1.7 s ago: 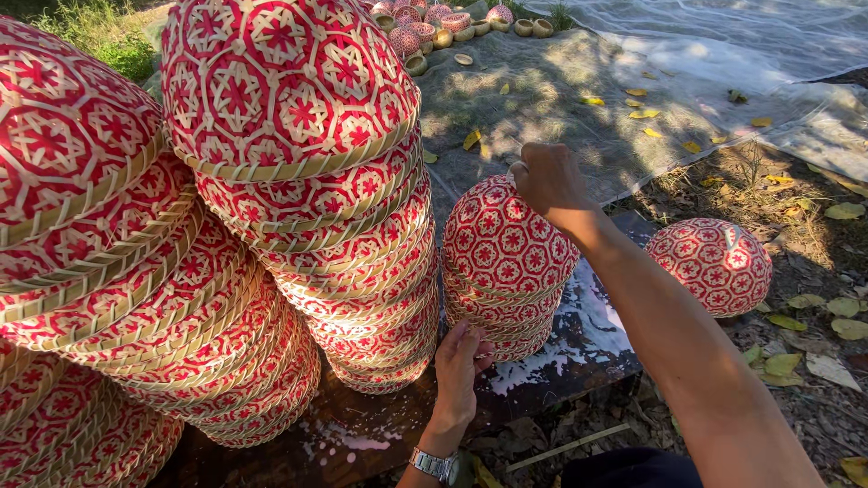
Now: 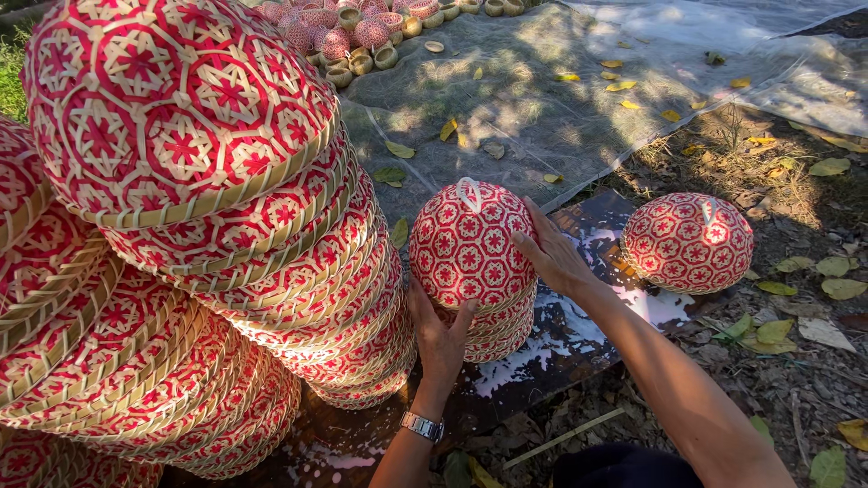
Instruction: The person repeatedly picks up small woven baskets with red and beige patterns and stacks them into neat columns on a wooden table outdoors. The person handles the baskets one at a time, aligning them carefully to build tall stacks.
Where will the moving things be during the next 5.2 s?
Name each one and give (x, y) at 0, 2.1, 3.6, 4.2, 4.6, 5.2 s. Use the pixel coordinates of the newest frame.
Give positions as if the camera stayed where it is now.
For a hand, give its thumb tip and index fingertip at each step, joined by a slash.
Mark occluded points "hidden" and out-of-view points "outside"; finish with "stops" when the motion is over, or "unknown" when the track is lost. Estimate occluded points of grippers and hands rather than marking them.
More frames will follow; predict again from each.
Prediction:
red and beige woven dome basket: hidden (542, 268) (638, 242) (628, 312) (627, 337) (606, 335)
left hand: (478, 303)/(413, 275) (514, 270)/(524, 272) (503, 272)/(501, 243) (544, 328)/(532, 268) (563, 342)/(567, 291) (553, 339)/(561, 291)
right hand: (519, 238)/(531, 201) (548, 286)/(530, 271) (647, 330)/(661, 280) (567, 360)/(575, 307) (583, 363)/(591, 320) (572, 370)/(575, 320)

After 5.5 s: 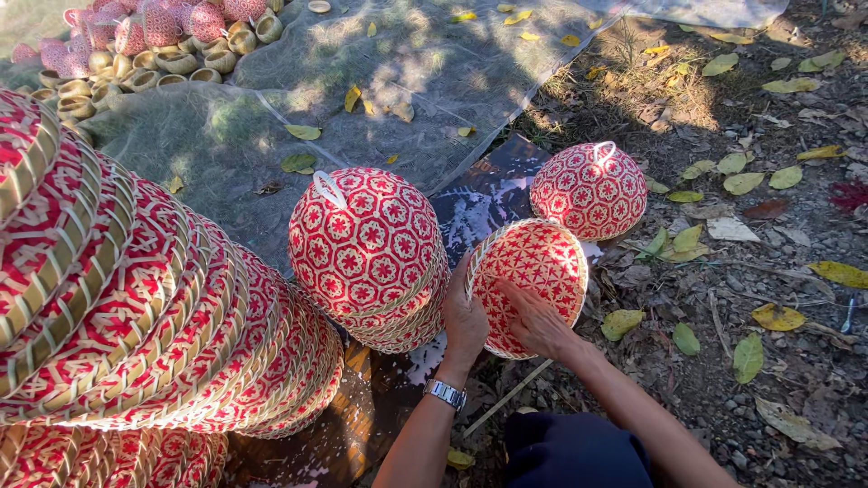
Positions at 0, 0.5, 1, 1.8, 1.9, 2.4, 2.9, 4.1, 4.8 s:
red and beige woven dome basket: (528, 286) (530, 287) (528, 289) (584, 146) (544, 100) (348, 192) (349, 217) (352, 226) (352, 226)
red and beige woven dome basket: (589, 191) (589, 191) (589, 191) (589, 191) (589, 191) (589, 191) (589, 191) (576, 190) (570, 257)
left hand: (474, 299)/(472, 251) (475, 301)/(473, 254) (473, 310)/(473, 259) (472, 263)/(395, 205) (430, 269)/(338, 210) (365, 260)/(281, 239) (362, 277)/(287, 259) (481, 365)/(482, 332) (527, 281)/(513, 245)
right hand: (517, 326)/(499, 278) (509, 324)/(498, 276) (505, 326)/(498, 273) (683, 194)/(671, 185) (670, 121)/(648, 131) (435, 133)/(420, 157) (426, 158)/(437, 193) (580, 161)/(588, 150) (527, 272)/(515, 254)

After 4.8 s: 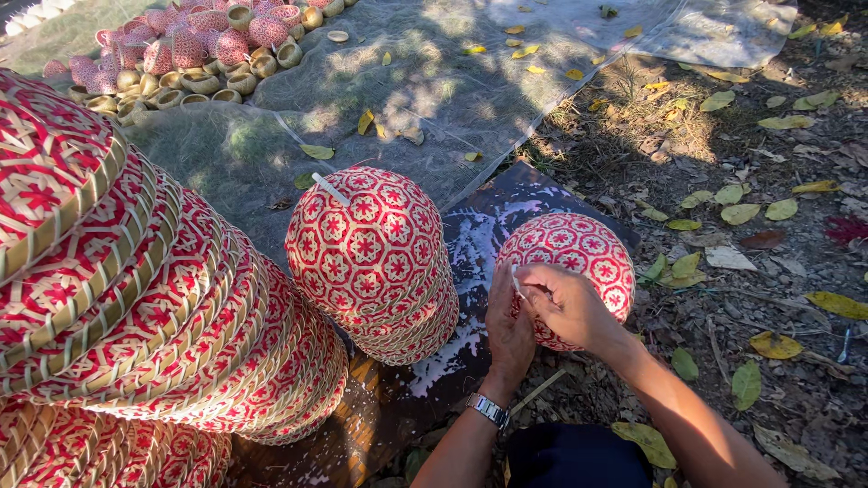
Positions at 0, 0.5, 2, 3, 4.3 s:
red and beige woven dome basket: (567, 275) (574, 282) (555, 243) (361, 208) (344, 220)
left hand: (528, 300)/(515, 265) (500, 271)/(495, 246) (474, 216)/(500, 211) (346, 168)/(322, 136) (393, 355)/(342, 337)
right hand: (528, 291)/(517, 274) (622, 278)/(629, 245) (604, 315)/(547, 258) (432, 155)/(418, 163) (468, 207)/(472, 210)

